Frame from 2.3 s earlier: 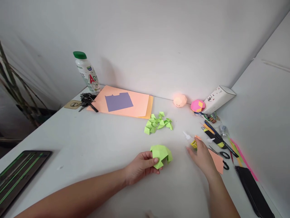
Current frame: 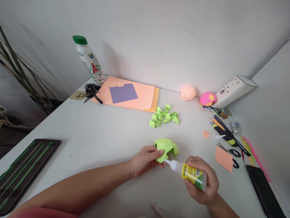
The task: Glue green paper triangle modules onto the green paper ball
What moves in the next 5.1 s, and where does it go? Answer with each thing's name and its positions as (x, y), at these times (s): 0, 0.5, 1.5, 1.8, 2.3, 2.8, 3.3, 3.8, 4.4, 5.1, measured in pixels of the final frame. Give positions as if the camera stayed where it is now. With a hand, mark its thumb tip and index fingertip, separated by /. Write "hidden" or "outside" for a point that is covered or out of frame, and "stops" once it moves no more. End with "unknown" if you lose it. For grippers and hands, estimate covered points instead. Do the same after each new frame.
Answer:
glue bottle with yellow label: (191, 173) (191, 172) (187, 177) (189, 175) (189, 178) (203, 158) (195, 139) stops
green paper triangle module: hidden hidden hidden hidden hidden hidden hidden hidden (190, 153) (177, 172)
right hand: (187, 175)/(190, 165) (187, 175)/(190, 164) (185, 179)/(186, 168) (186, 178)/(187, 167) (185, 180)/(188, 169) (206, 158)/(200, 152) (194, 142)/(198, 141) (177, 125)/(177, 123) (187, 152)/(197, 157) (175, 182)/(170, 168)

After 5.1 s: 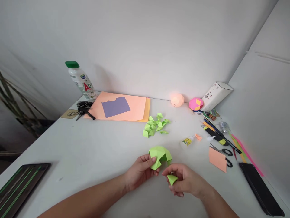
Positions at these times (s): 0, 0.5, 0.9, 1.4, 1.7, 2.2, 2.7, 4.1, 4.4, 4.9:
green paper triangle module: (172, 179) (165, 174) (160, 177) (161, 176) (164, 172) (163, 171) (163, 171) (161, 174) (163, 174) (163, 177)
left hand: (157, 157)/(158, 164) (157, 156)/(160, 161) (156, 156)/(159, 162) (155, 155)/(158, 162) (156, 155)/(158, 162) (157, 157)/(157, 165) (156, 157)/(156, 165) (160, 162)/(159, 170) (162, 168)/(165, 169) (165, 175)/(171, 178)
right hand: (170, 189)/(165, 176) (166, 170)/(164, 168) (162, 174)/(165, 175) (162, 174)/(166, 175) (165, 170)/(170, 172) (163, 169)/(169, 173) (164, 169)/(169, 173) (161, 168)/(164, 173) (162, 168)/(166, 174) (163, 166)/(165, 176)

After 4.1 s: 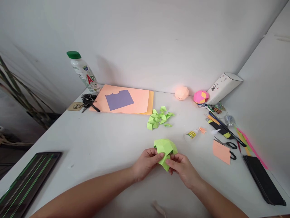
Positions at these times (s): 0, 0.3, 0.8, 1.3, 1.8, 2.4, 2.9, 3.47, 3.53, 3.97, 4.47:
green paper triangle module: (168, 125) (168, 125) (168, 125) (167, 125) (185, 141) (196, 128) (193, 125) (194, 122) (195, 121) (191, 122) hidden
left hand: (166, 153)/(164, 160) (167, 159)/(170, 160) (171, 165)/(176, 168) (167, 160)/(169, 158) (167, 160)/(170, 158) (166, 159)/(169, 156) stops
right hand: (166, 159)/(168, 163) (167, 159)/(170, 164) (168, 157)/(170, 166) (168, 126)/(167, 126) (186, 136)/(188, 133) (196, 126)/(198, 124) (195, 126)/(197, 126) (194, 125)/(193, 123) (194, 125)/(193, 122) (191, 121)/(191, 124) unknown

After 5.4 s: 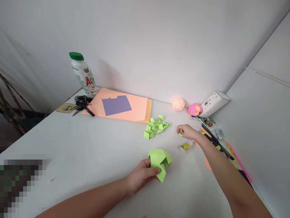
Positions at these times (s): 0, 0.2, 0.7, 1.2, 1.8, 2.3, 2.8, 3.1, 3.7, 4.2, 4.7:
green paper ball: (159, 157) (159, 158) (159, 158) (161, 159) (161, 158) (160, 158) (161, 159) (160, 161) stops
glue bottle with yellow label: (185, 147) (185, 147) (185, 147) (185, 147) (185, 147) (185, 147) (185, 147) (186, 151) (189, 164) (186, 163) (183, 159)
green paper triangle module: (162, 175) (162, 175) (162, 176) (163, 174) (161, 172) (160, 172) (161, 174) (163, 176) (162, 181) (163, 184) (162, 184)
green paper triangle module: hidden (180, 134) (179, 150) (173, 170) (170, 165) (168, 166) (170, 169) (170, 173) (170, 180) (170, 186) (170, 187)
left hand: (163, 170)/(165, 166) (163, 170)/(165, 167) (163, 171)/(164, 168) (162, 170)/(165, 168) (161, 167)/(166, 166) (160, 167)/(165, 166) (161, 168)/(167, 166) (162, 171)/(168, 166) (163, 175)/(168, 173) (163, 178)/(166, 180) (163, 178)/(165, 181)

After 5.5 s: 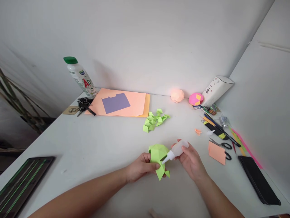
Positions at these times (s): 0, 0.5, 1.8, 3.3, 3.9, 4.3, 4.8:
glue bottle with yellow label: (178, 149) (178, 149) (177, 152) (188, 138) (189, 141) (189, 140) (190, 138)
green paper triangle module: (160, 173) (160, 172) (160, 172) (160, 171) (159, 170) (158, 167) (157, 164)
green paper triangle module: (167, 174) (167, 173) (168, 174) (168, 172) (168, 171) (167, 167) (165, 163)
left hand: (161, 167)/(163, 169) (160, 166)/(163, 167) (160, 166)/(165, 167) (160, 164)/(164, 166) (160, 164)/(163, 164) (158, 161)/(163, 162) (158, 158)/(163, 158)
right hand: (183, 145)/(179, 141) (183, 144)/(178, 142) (182, 146)/(177, 145) (190, 141)/(190, 135) (183, 142)/(189, 137) (185, 147)/(191, 133) (172, 174)/(167, 169)

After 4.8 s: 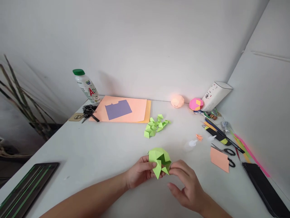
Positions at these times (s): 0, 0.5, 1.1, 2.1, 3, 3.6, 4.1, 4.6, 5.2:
green paper triangle module: (157, 171) (159, 176) (159, 177) (159, 181) (159, 181) (160, 183) stops
green paper triangle module: (165, 170) (170, 169) (170, 174) (168, 178) stops
left hand: (157, 164)/(163, 165) (159, 169)/(164, 169) (160, 172)/(165, 173) (161, 176)/(167, 177) (161, 175)/(167, 174) (162, 177)/(167, 175) (163, 178)/(167, 175) (162, 178)/(166, 175) (163, 178)/(170, 174)
right hand: (172, 181)/(167, 176) (171, 165)/(170, 171) (170, 168)/(169, 175) (166, 171)/(169, 180) (166, 170)/(171, 179) (166, 171)/(170, 180) stops

